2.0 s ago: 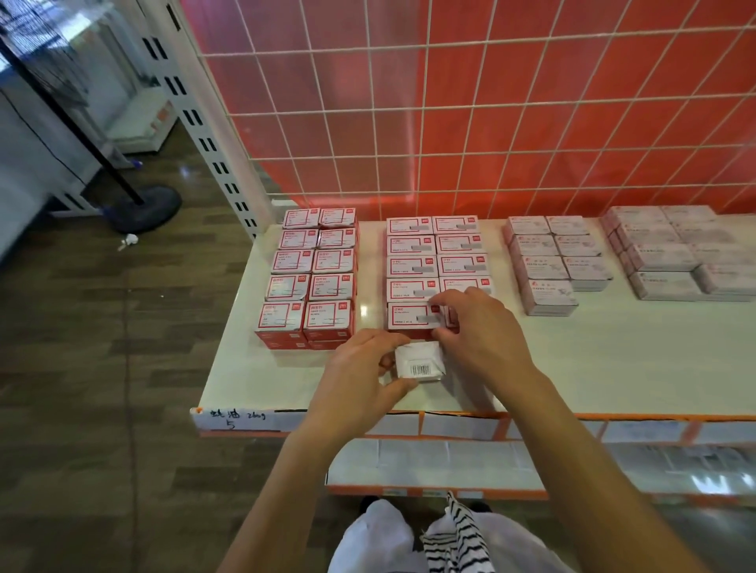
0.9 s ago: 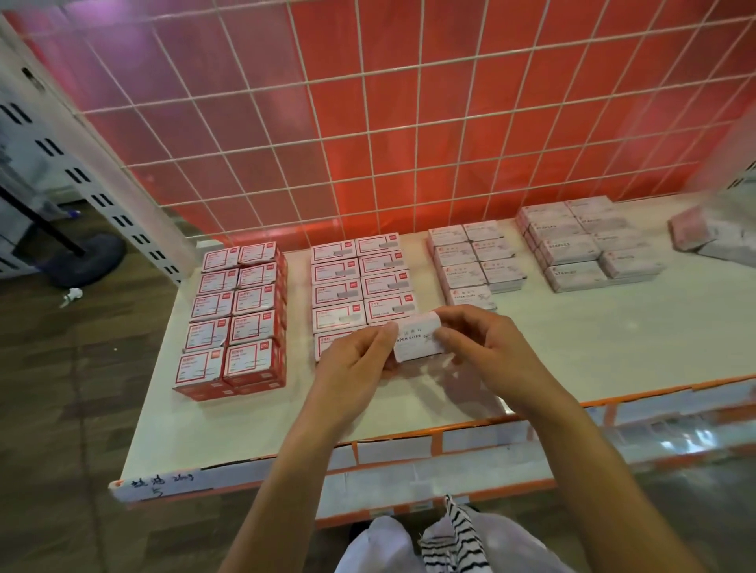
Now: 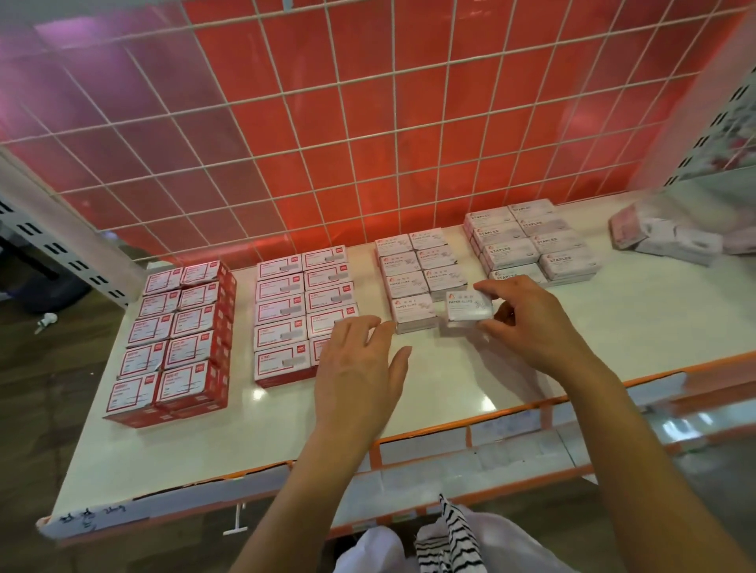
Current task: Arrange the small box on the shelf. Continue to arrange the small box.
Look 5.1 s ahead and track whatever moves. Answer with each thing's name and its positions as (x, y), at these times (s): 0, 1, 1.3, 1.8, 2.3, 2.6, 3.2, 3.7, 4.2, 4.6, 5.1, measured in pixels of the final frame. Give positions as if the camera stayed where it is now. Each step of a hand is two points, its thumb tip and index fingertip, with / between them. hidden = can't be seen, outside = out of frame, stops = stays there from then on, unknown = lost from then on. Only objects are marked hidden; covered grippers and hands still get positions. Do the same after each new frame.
white paper clip box: (469, 306) (452, 303) stops
white paper clip box: (657, 236) (657, 236) (657, 236) (657, 236) (657, 236) (661, 244) (671, 260) (676, 273) (599, 294) (551, 303) (520, 311)
white paper clip box: (697, 245) (697, 245) (697, 245) (697, 245) (697, 245) (688, 247) (704, 262) (717, 265) (644, 272) (587, 279) (547, 282)
left hand: (400, 349)/(385, 329) (435, 353)/(422, 329) (469, 355)/(466, 318) (570, 326)/(591, 286) (658, 269)/(656, 232) (656, 242)/(680, 204) (655, 261)/(658, 237) (674, 287)/(686, 248) (621, 323)/(590, 257) (573, 336)/(546, 269) (547, 339)/(520, 274)
right hand: (479, 319)/(472, 276) (466, 319)/(466, 288) (490, 337)/(493, 310) (597, 310)/(593, 284) (714, 272)/(716, 242) (705, 260)/(709, 233) (718, 270)/(713, 242) (733, 266)/(725, 241) (669, 249)/(641, 255) (597, 290)/(575, 263) (556, 309)/(541, 265)

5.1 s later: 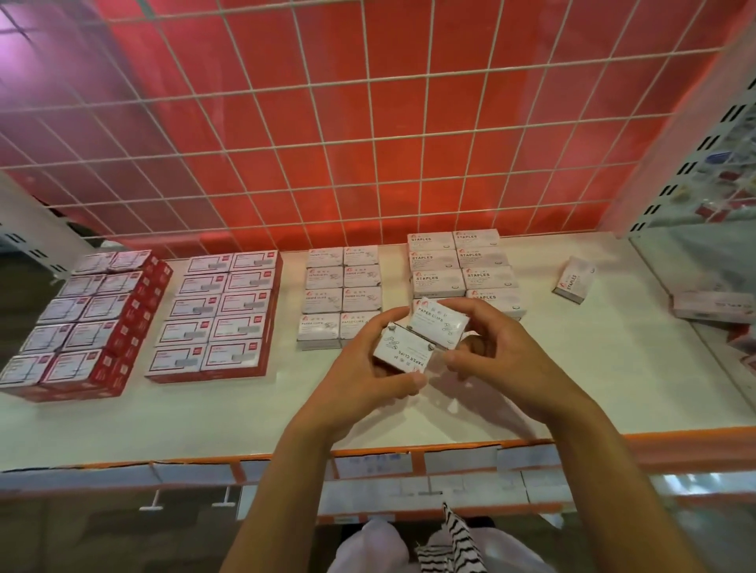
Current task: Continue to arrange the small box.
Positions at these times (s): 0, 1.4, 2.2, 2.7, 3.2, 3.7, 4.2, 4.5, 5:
white paper clip box: (404, 348) (302, 294) (312, 264) (318, 247) (323, 247) stops
white paper clip box: (438, 323) (359, 246) (351, 243) (356, 244) (359, 246) stops
left hand: (425, 383)/(414, 310) (331, 314)/(312, 266) (314, 283)/(314, 251) (309, 258)/(321, 240) (315, 262)/(327, 234) (315, 265)/(329, 238) (326, 263)/(328, 219) (377, 250)/(375, 209) (503, 261)/(510, 230)
right hand: (439, 353)/(434, 304) (361, 258)/(362, 236) (357, 263)/(341, 230) (369, 264)/(350, 235) (370, 263)/(360, 238) (364, 261)/(360, 237) (367, 261)/(366, 224) (379, 256)/(376, 221) (500, 270)/(508, 232)

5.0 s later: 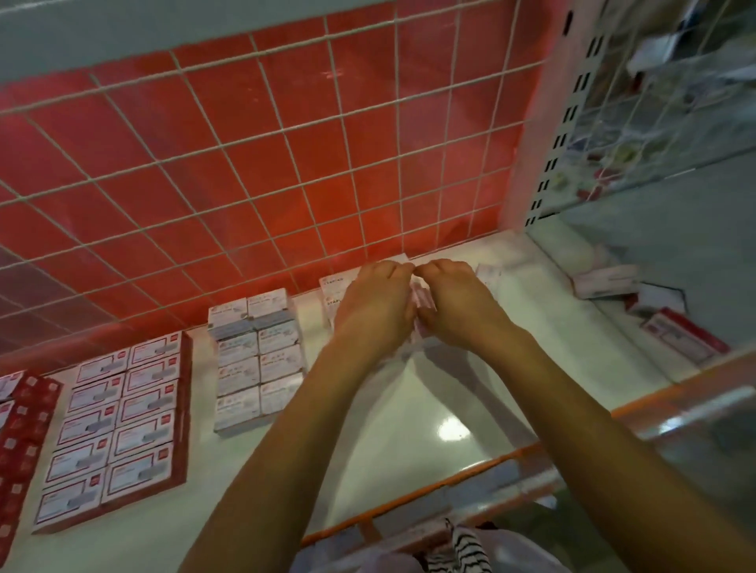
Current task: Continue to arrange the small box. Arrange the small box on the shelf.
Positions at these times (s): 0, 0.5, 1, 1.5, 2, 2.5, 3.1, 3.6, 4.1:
white staples box: (488, 278) (506, 287) (524, 298) (533, 325) (516, 348) (510, 354) (488, 373) (400, 393) (361, 354)
red and white staple box: (685, 336) (685, 336) (655, 321) (591, 342) (576, 348) (564, 357) (540, 366) (473, 390) (438, 407)
left hand: (411, 290)/(412, 257) (514, 297)/(497, 260) (524, 305)/(512, 275) (535, 341)/(521, 315) (517, 363)/(502, 337) (513, 372)/(498, 348) (497, 388)/(469, 360) (399, 411)/(377, 371) (360, 367)/(347, 347)
right hand: (412, 298)/(412, 259) (585, 294)/(581, 265) (668, 328)/(668, 307) (607, 326)/(592, 310) (603, 353)/(588, 310) (591, 346)/(559, 317) (560, 366)/(536, 337) (494, 407)/(476, 369) (455, 428)/(441, 384)

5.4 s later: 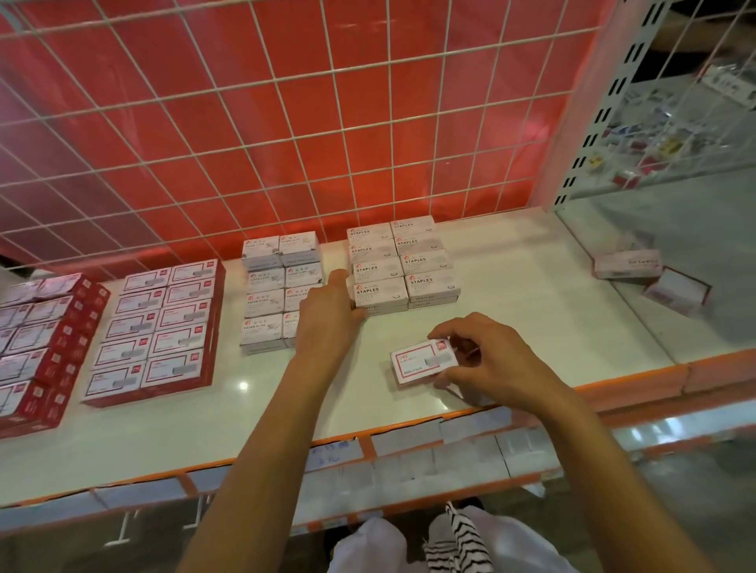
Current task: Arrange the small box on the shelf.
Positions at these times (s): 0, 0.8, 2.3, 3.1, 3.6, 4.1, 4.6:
red and white staple box: (424, 362) (331, 345) (184, 267) stops
left hand: (365, 306)/(348, 277) (276, 350)/(296, 327) (160, 352)/(160, 327) (163, 342)/(164, 313) (165, 338)/(164, 310) (219, 318)/(212, 289) (393, 287)/(393, 260)
right hand: (433, 377)/(426, 336) (342, 356)/(336, 321) (184, 279)/(189, 270) (197, 275)/(185, 264) (190, 275)/(180, 248) (227, 303)/(230, 274) (404, 278)/(404, 243)

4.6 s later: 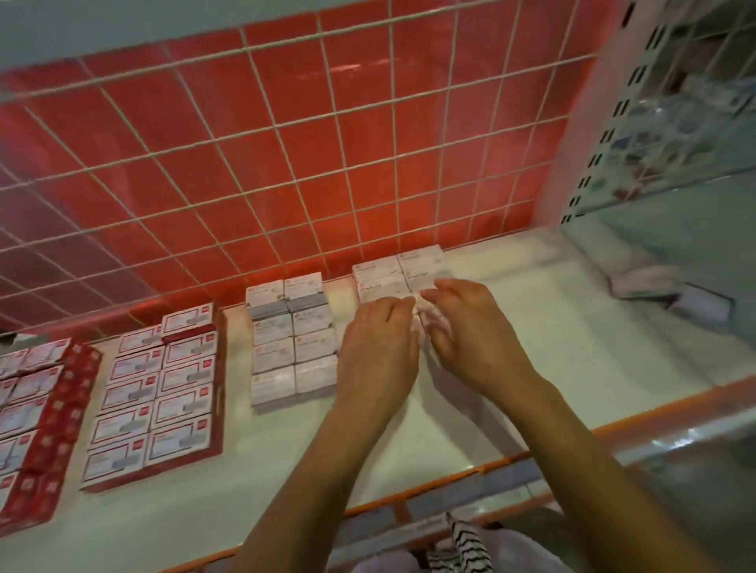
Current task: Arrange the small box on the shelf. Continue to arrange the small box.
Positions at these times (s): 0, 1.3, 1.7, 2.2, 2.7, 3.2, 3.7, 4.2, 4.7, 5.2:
white staples box: (644, 282) (664, 285) (617, 296) (521, 319) (383, 361) (300, 399) (237, 436) (263, 401) (293, 388) (314, 384)
white box with red edges: (703, 305) (727, 297) (711, 290) (599, 295) (443, 354) (333, 408) (249, 461) (268, 455) (326, 413) (347, 407)
left hand: (414, 330)/(410, 300) (642, 300)/(644, 275) (601, 295)/(606, 292) (487, 310)/(514, 305) (377, 362)/(380, 334) (311, 419)/(302, 377) (259, 457)/(251, 388) (285, 417)/(264, 380) (306, 402)/(292, 350) (306, 371)/(312, 355)
right hand: (425, 319)/(420, 281) (684, 317)/(686, 292) (654, 301)/(655, 277) (557, 313)/(558, 272) (440, 361)/(438, 309) (366, 401)/(363, 351) (311, 437)/(311, 387) (326, 441)/(320, 386) (359, 413)/(357, 358) (374, 409)/(370, 358)

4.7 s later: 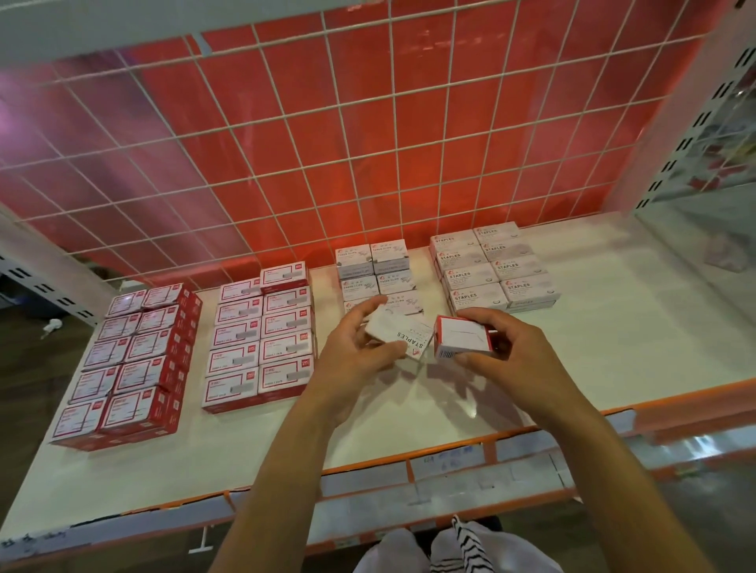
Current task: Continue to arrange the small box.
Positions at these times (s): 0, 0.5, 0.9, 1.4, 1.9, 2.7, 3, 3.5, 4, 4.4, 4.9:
white staples box: (399, 331) (415, 329) (421, 319) (404, 310) (391, 300) (421, 295) (448, 275) (472, 232) (460, 235) stops
white box with red edges: (463, 337) (476, 335) (477, 326) (463, 316) (457, 323) (480, 329) (514, 330) (547, 327) stops
left hand: (406, 347)/(392, 300) (406, 319)/(407, 307) (412, 316)/(414, 301) (420, 313)/(398, 293) (402, 307)/(389, 277) (423, 309)/(410, 283) (436, 289)/(424, 261) (458, 247)/(455, 217) (433, 244)/(448, 225) (427, 238)/(440, 226) (430, 244)/(439, 220)
right hand: (455, 359)/(455, 310) (468, 357)/(469, 310) (469, 347)/(471, 301) (454, 337)/(456, 290) (453, 342)/(450, 296) (480, 348)/(474, 302) (515, 351)/(508, 303) (546, 349)/(540, 301) stops

